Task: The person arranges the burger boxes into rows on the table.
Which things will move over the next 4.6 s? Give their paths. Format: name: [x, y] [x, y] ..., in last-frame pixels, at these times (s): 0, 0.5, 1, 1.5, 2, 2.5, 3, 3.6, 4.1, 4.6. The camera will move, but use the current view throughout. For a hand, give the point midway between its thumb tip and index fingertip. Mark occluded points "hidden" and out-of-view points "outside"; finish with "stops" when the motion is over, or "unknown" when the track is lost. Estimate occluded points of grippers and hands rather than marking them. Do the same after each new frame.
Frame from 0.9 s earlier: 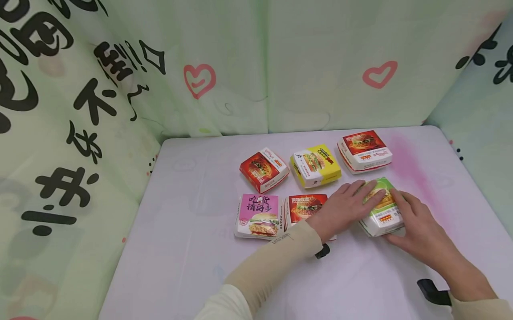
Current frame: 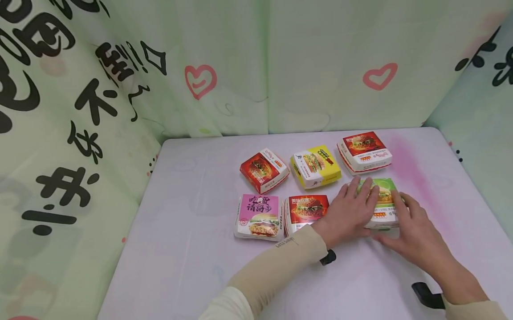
green burger box: [378, 204] [376, 208] [370, 211] [362, 212] [357, 213] [355, 217] [355, 217] [358, 218] stops
right hand: [388, 213] [388, 211] [379, 214] [371, 215] [367, 215] [365, 219] [366, 220] [364, 221] [364, 215] [353, 191]

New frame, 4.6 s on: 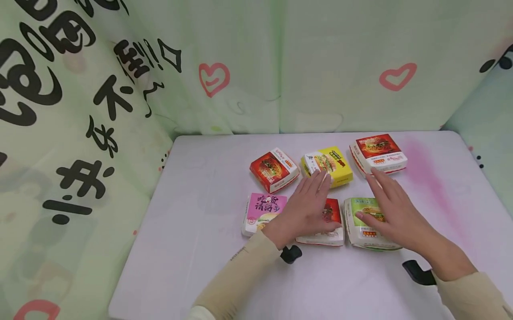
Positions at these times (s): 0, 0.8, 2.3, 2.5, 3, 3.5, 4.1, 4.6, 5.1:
left hand: [340, 199] [299, 173] [280, 168] [281, 169] [281, 170] [279, 167] [280, 166] stops
right hand: [365, 195] [332, 176] [288, 170] [286, 169] [286, 170] [287, 167] [292, 166] stops

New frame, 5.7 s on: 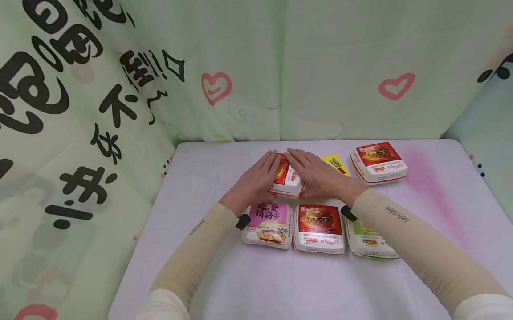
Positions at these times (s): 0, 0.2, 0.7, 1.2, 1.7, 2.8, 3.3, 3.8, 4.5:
red and white burger box: [285, 174] [286, 174] [283, 167] [283, 166] [282, 167] [282, 172] [278, 173] stops
right hand: [295, 176] [295, 175] [295, 171] [294, 171] [297, 173] [293, 174] [290, 176] [288, 176] [284, 177]

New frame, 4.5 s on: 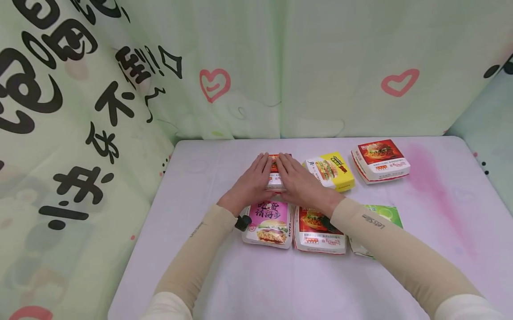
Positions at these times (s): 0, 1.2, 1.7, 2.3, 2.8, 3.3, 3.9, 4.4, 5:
left hand: [281, 176] [275, 184] [283, 179] [285, 173] [305, 164] [317, 164] [329, 173] stops
right hand: [285, 176] [285, 183] [300, 180] [311, 174] [321, 172] [328, 172] [331, 175] stops

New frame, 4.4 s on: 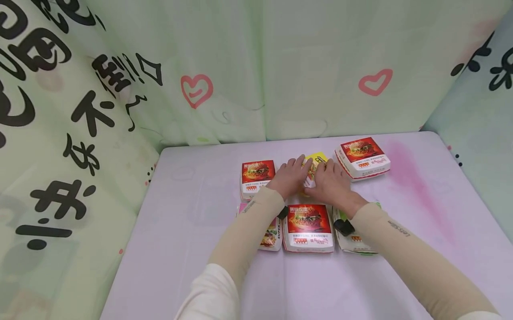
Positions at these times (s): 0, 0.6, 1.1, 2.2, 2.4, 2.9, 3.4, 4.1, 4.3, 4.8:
yellow burger box: [313, 174] [313, 174] [312, 173] [310, 175] [309, 175] [306, 175] [305, 176] [302, 178] stops

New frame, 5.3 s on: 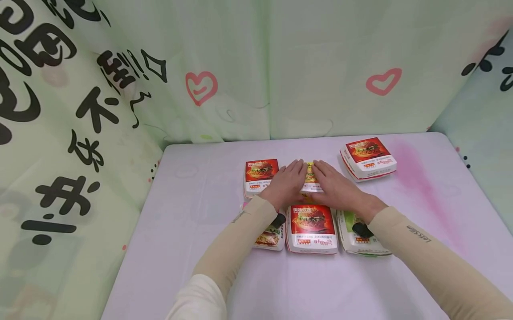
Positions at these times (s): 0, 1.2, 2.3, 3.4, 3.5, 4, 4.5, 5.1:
left hand: [312, 182] [312, 182] [318, 173] [347, 159] [351, 160] [358, 162] [360, 165] [364, 166]
right hand: [315, 181] [317, 184] [327, 174] [368, 160] [371, 161] [377, 164] [375, 164] [379, 163]

